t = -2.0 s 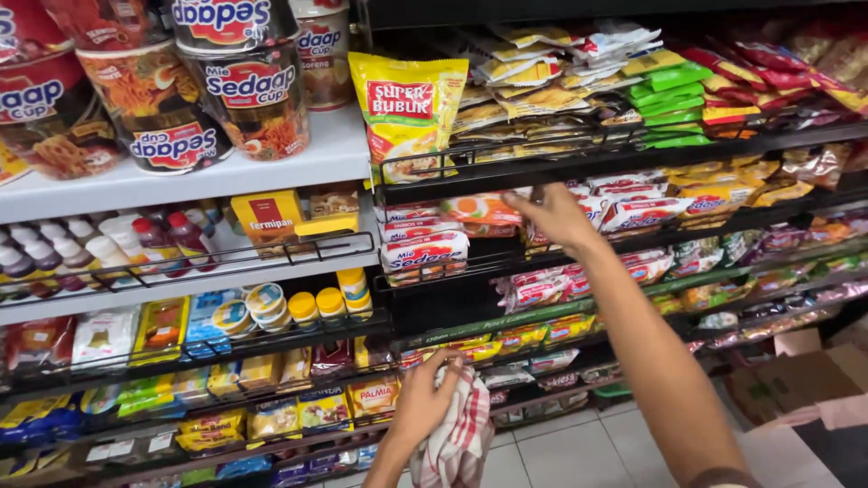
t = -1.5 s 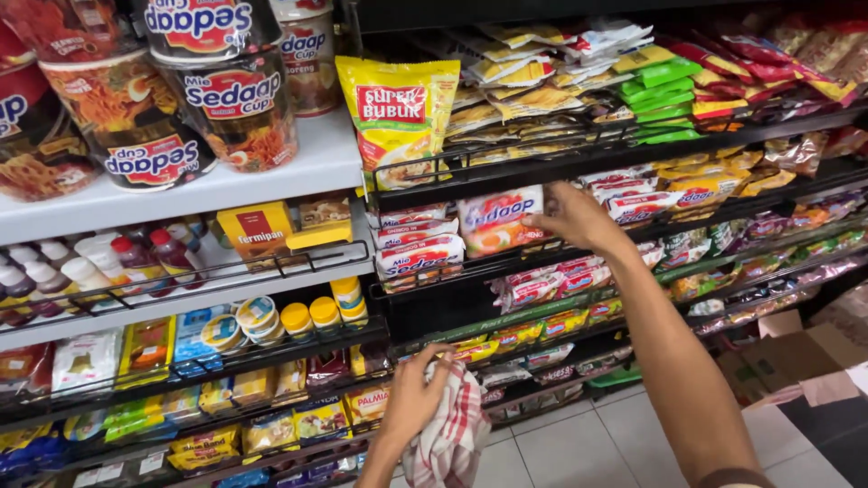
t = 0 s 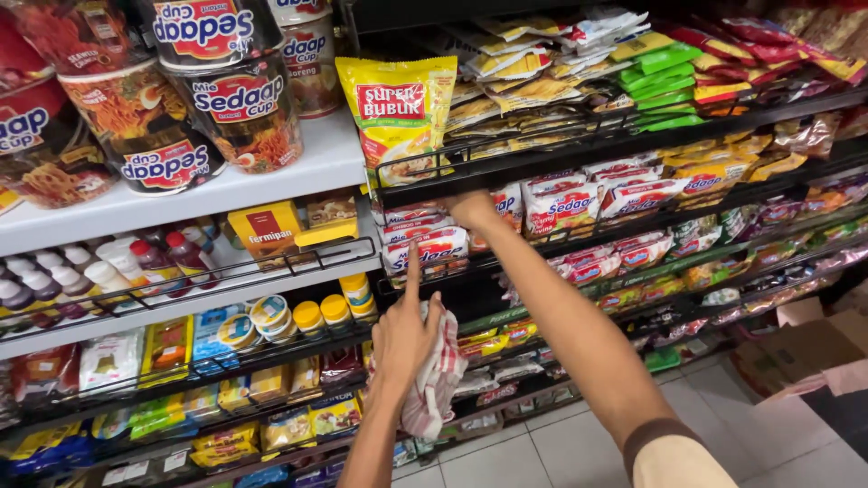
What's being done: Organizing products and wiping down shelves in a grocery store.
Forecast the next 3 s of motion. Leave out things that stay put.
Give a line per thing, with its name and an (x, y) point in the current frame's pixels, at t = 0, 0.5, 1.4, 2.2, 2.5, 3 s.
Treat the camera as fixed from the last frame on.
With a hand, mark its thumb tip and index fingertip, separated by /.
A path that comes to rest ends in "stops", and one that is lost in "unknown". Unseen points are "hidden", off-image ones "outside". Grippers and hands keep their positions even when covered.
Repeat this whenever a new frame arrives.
white Mie Sedaap noodle packet: hidden (514, 199) (480, 203) (487, 201) stops
left hand: (441, 296)/(407, 243) (446, 295)/(406, 245) (449, 293)/(402, 244) (438, 311)/(414, 262) (441, 309)/(420, 259) (437, 314)/(412, 264)
right hand: (440, 196)/(441, 179) (537, 202)/(535, 197) (507, 239)/(492, 205) (492, 262)/(495, 216) (484, 283)/(481, 246) (493, 283)/(487, 248)

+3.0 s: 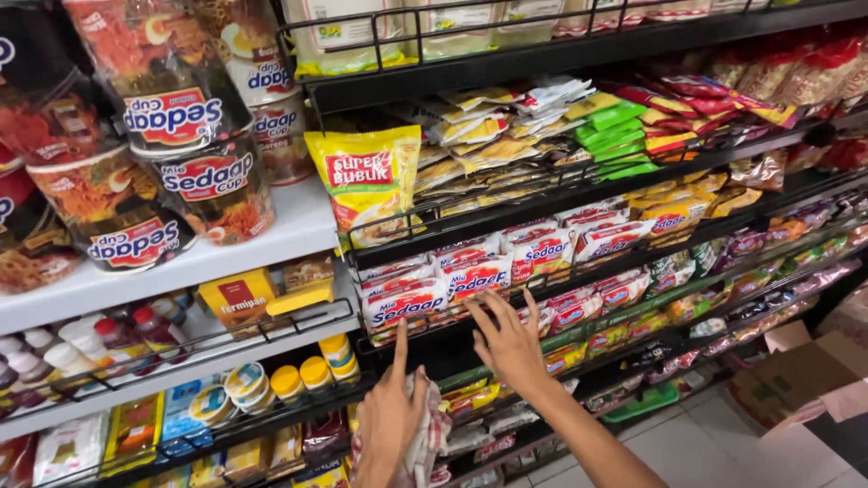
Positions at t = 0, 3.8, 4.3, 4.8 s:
red and white checked cloth: (426, 441) (726, 360) hidden hidden
right hand: (477, 334)/(468, 300) (752, 341)/(732, 328) (773, 348)/(754, 341) (797, 317)/(775, 314)

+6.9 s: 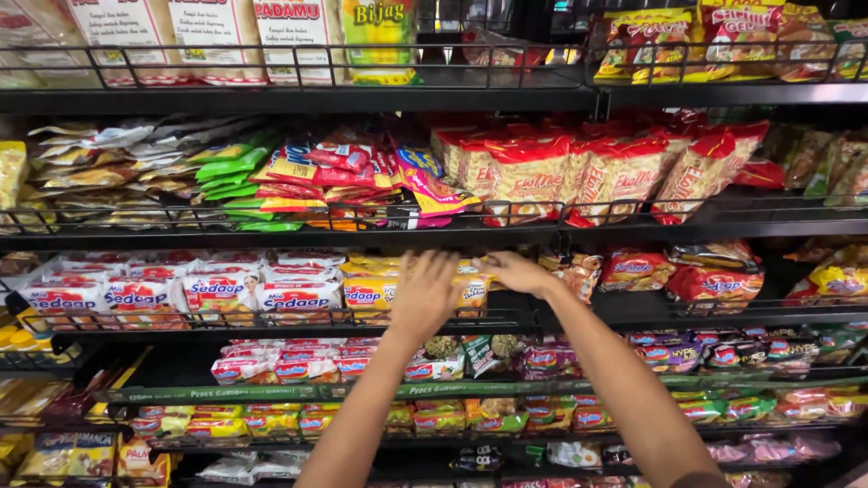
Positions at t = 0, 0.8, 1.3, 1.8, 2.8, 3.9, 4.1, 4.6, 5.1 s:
yellow Mie Sedaap noodle packet: hidden (504, 281) (532, 270) (551, 332) (539, 338) (469, 278) (459, 278) (447, 290) (447, 290)
left hand: (461, 284)/(450, 257) (451, 307)/(447, 257) (441, 302)/(440, 260) (477, 312)/(472, 276) (452, 303)/(456, 297) (428, 274)/(432, 247) (417, 272)/(428, 250) (439, 258)/(441, 260) (443, 268)/(432, 248)
right hand: (474, 265)/(468, 265) (500, 280)/(504, 280) (552, 290)/(560, 265) (575, 364)/(577, 351) (554, 366)/(552, 360) (488, 290)/(492, 268) (480, 288)/(486, 265) (476, 299)/(478, 274) (494, 246)/(498, 249)

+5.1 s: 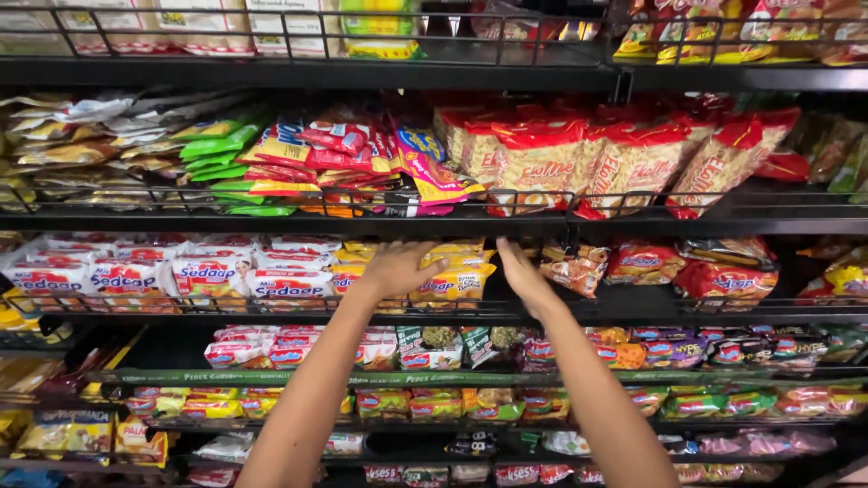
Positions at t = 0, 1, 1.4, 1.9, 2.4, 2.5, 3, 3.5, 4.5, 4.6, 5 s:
black and orange Sedaap noodle packet: (575, 270) (575, 270) (575, 270) (575, 270) (580, 276) (586, 276) (593, 297) (586, 292) (595, 296) (594, 294) (585, 291)
black and orange Sedaap noodle packet: hidden hidden hidden hidden hidden hidden (576, 254) (559, 253) (596, 267) stops
left hand: (446, 263)/(435, 240) (437, 245)/(421, 250) (437, 241)/(416, 248) (437, 247)/(421, 250) (563, 323)/(551, 285) (570, 314)/(554, 275) (573, 307)/(552, 282) (564, 302)/(545, 277) (584, 306)/(550, 268) (587, 308)/(548, 268) (589, 314)/(545, 268)
right hand: (500, 239)/(505, 242) (476, 238)/(459, 240) (471, 236)/(458, 239) (532, 255)/(542, 249) (596, 286)/(599, 251) (601, 287)/(600, 255) (618, 276)/(607, 265) (577, 252)/(582, 239) (619, 264)/(608, 255) (623, 260)/(614, 250) (668, 279)/(665, 243)

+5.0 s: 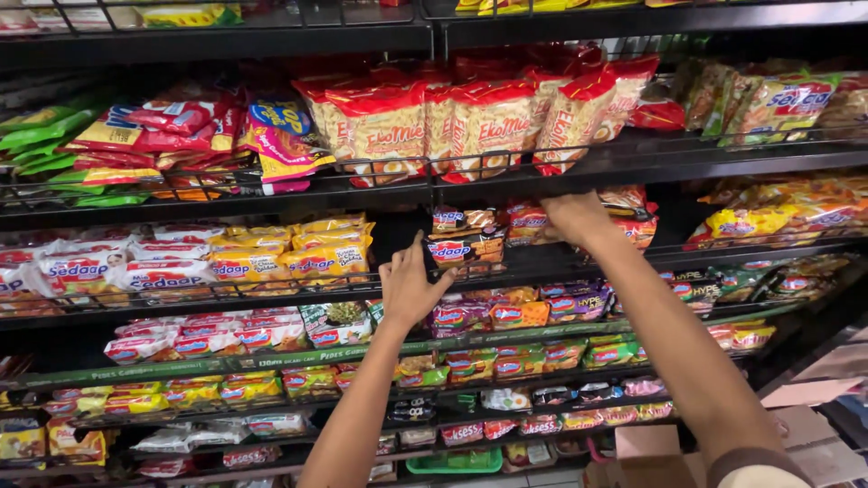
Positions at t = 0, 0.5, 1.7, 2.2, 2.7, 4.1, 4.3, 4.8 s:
black and orange Sedaap noodle packet: (464, 220) (464, 220) (461, 234) stops
green and white Indomie noodle packet: (396, 314) (396, 314) (396, 314) (396, 314) (396, 314) (405, 445) (425, 424) (407, 413)
left hand: (457, 274)/(417, 232) (452, 268)/(429, 255) (456, 273)/(420, 231) (410, 395)/(391, 363) (378, 452)/(369, 423) (365, 440)/(357, 430) (329, 389)/(327, 383) (313, 317)/(292, 303)
right hand: (544, 234)/(540, 200) (484, 213)/(485, 189) (473, 248)/(475, 209) (561, 371)/(556, 369) outside (399, 456)/(422, 432) (421, 431)/(429, 419) (405, 426)/(415, 407)

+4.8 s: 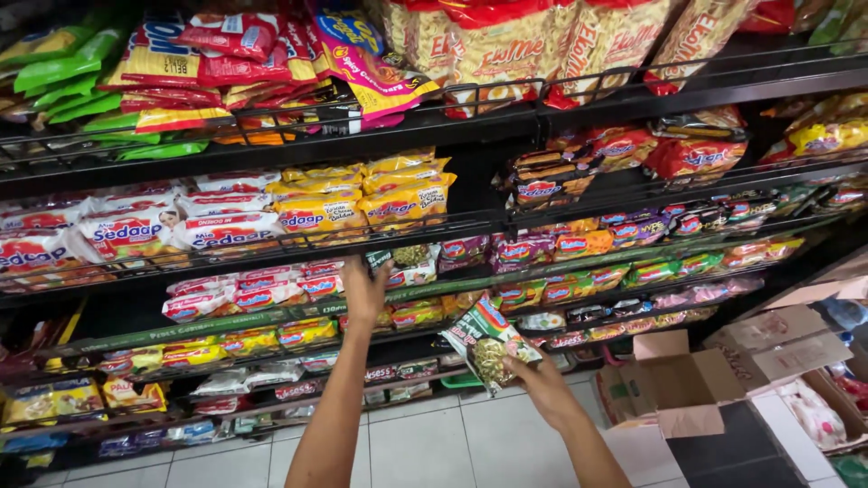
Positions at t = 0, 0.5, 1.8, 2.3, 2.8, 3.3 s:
green and white Indomie noodle packet: (490, 344) (488, 330) (408, 266) stops
left hand: (390, 261)/(365, 248) (391, 248)/(377, 240) (389, 265)/(364, 248) (382, 285)/(357, 263) (416, 370)/(409, 355) (497, 367)/(499, 360)
right hand: (507, 359)/(506, 340) (504, 345)/(502, 335) (420, 247)/(428, 239) (436, 276)/(450, 256) (515, 387)/(518, 379) (605, 355)/(604, 349)

